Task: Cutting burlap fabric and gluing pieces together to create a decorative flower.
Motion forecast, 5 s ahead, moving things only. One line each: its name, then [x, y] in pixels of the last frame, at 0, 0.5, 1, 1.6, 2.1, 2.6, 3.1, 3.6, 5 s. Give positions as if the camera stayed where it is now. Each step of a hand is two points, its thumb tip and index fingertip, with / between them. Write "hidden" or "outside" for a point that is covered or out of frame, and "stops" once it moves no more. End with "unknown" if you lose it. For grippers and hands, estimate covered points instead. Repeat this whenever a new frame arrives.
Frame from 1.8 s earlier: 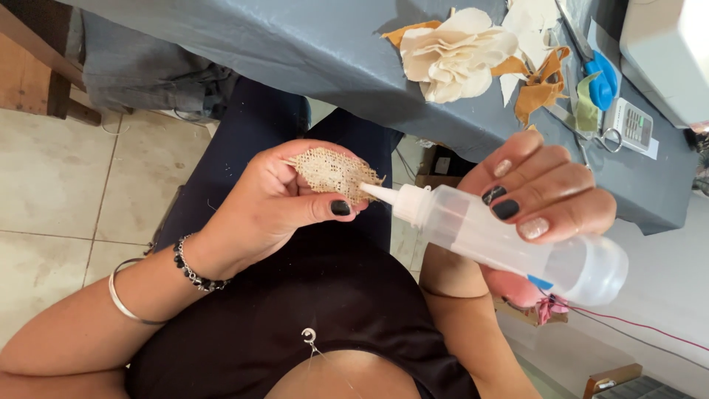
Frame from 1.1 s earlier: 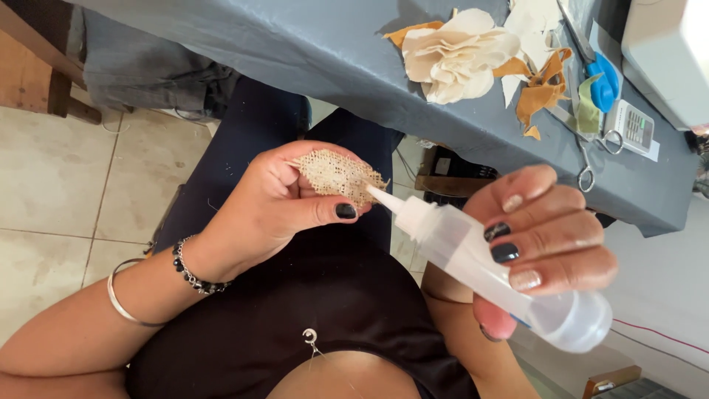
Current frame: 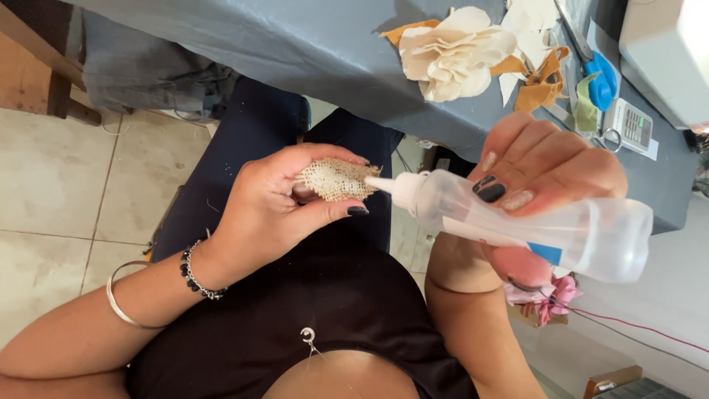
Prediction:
small beige burlap petal: [338, 180] [339, 175] [337, 169] [337, 167] [334, 164] [338, 165] [338, 173] [333, 167] [330, 159]
clear plastic glue bottle: [521, 224] [534, 222] [526, 195] [516, 194] [494, 214] [514, 235] [540, 233] [517, 192] [507, 187]
left hand: [359, 211]/[358, 165] [357, 207]/[357, 164] [358, 202]/[360, 160] [357, 201]/[360, 157] [355, 202]/[365, 163] [352, 201]/[366, 166] [354, 205]/[357, 159] [354, 199]/[354, 152] [353, 191]/[354, 151]
right hand: [532, 289]/[522, 208] [584, 263]/[555, 189] [505, 255]/[492, 160] [463, 252]/[487, 166] [518, 276]/[518, 197] [545, 299]/[542, 227] [575, 303]/[571, 217] [515, 261]/[511, 170] [463, 237]/[479, 162]

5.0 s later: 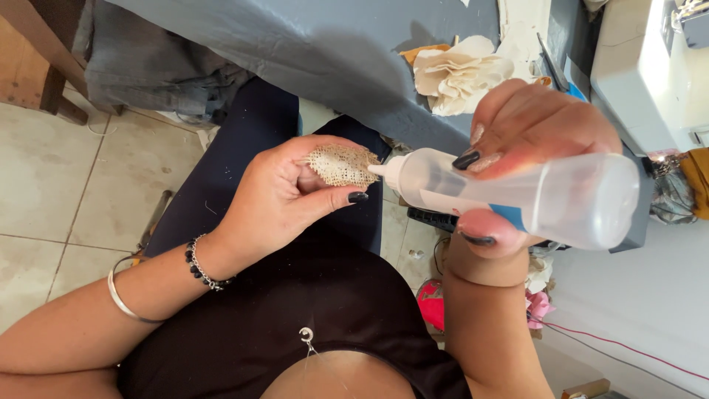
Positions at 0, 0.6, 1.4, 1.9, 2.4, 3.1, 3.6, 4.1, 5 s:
clear plastic glue bottle: [505, 193] [502, 185] [530, 199] [524, 188] [503, 173] [507, 164] [507, 173] [515, 179] [521, 180]
left hand: [362, 195]/[364, 159] [359, 201]/[367, 161] [350, 196]/[354, 154] [354, 188]/[354, 142] [354, 192]/[356, 140] [357, 194]/[355, 155] [355, 193]/[355, 151] [357, 188]/[357, 164] [356, 192]/[362, 157]
right hand: [467, 236]/[480, 171] [509, 226]/[489, 174] [583, 233]/[546, 177] [587, 210]/[575, 151] [485, 223]/[489, 141] [480, 218]/[484, 136] [485, 228]/[481, 153] [520, 216]/[494, 157] [542, 217]/[523, 157]

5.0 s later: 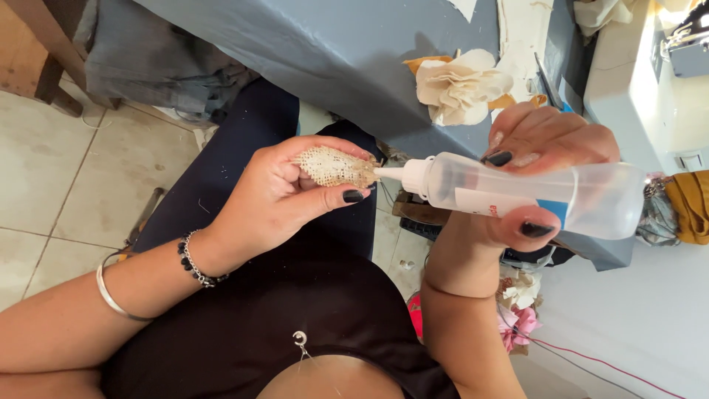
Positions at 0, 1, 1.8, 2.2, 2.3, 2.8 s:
small beige burlap petal: [335, 167] [137, 146] [367, 148] [413, 167] [426, 165] [443, 174]
clear plastic glue bottle: [518, 193] outside outside stops
left hand: [356, 197]/[364, 163] [186, 167]/[166, 129] [389, 182]/[386, 137] [435, 198]/[441, 159] [438, 202]/[446, 152] [456, 204]/[466, 170]
right hand: [541, 229]/[522, 170] outside [392, 171]/[408, 146] [425, 179]/[433, 174] [432, 179]/[438, 176] [430, 183]/[442, 183]

